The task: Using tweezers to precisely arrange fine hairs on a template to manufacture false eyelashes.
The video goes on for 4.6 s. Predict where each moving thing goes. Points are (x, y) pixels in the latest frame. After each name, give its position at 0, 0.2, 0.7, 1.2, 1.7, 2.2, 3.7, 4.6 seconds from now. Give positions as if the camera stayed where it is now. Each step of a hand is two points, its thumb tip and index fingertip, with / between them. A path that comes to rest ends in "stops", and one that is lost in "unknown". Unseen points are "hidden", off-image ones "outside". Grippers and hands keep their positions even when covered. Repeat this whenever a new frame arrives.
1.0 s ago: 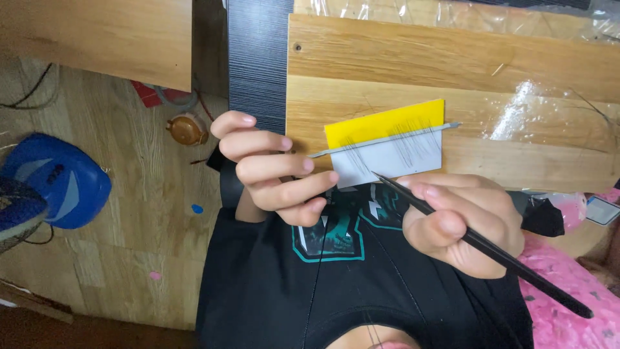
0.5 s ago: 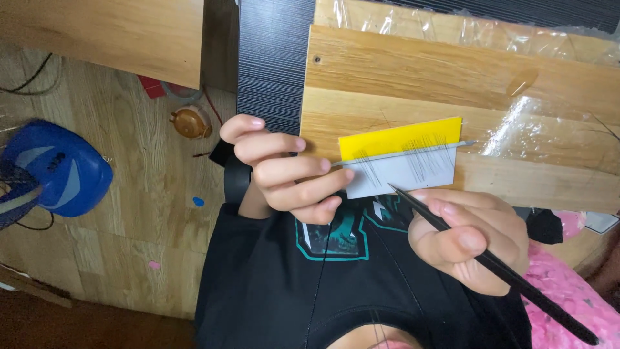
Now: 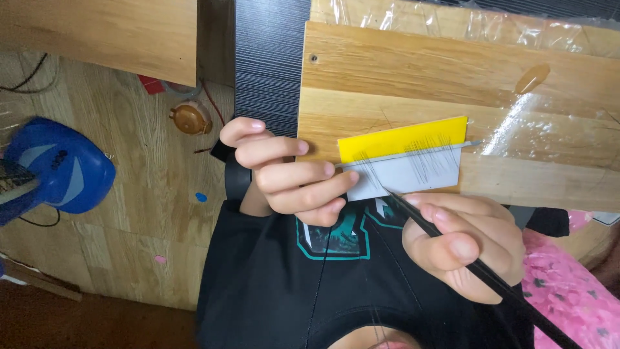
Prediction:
black tweezers: (481, 269) (482, 264) (474, 258) (471, 252) (471, 249) (470, 249) (487, 316) (588, 300)
left hand: (318, 210)/(358, 176) (318, 208)/(357, 176) (318, 201)/(363, 172) (329, 211)/(370, 163) (327, 210)/(363, 163) (331, 211)/(366, 162) (320, 344)/(313, 308) (405, 257)/(412, 253)
right hand: (469, 244)/(442, 221) (479, 245)/(454, 222) (478, 241)/(445, 214) (481, 244)/(448, 214) (484, 245)/(449, 216) (479, 244)/(448, 215) (475, 335)/(450, 283) (570, 315)/(592, 279)

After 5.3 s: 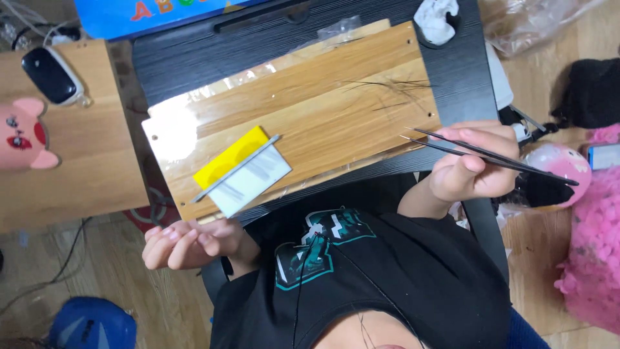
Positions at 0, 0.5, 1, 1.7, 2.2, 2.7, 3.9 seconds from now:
black tweezers: (489, 156) (495, 129) (486, 134) (474, 128) (507, 147) (517, 112) (516, 103)
left hand: (193, 236)/(194, 238) (186, 240)/(190, 242) (183, 235)/(185, 237) (187, 238)/(184, 232) (191, 248)/(181, 234) (181, 256)/(178, 249) (415, 142)/(408, 151)
right hand: (477, 163)/(465, 138) (475, 127)/(463, 104) (456, 130)/(451, 114) (447, 113)/(438, 109) (488, 123)/(467, 119) (511, 99)/(471, 108) (530, 88)/(484, 110)

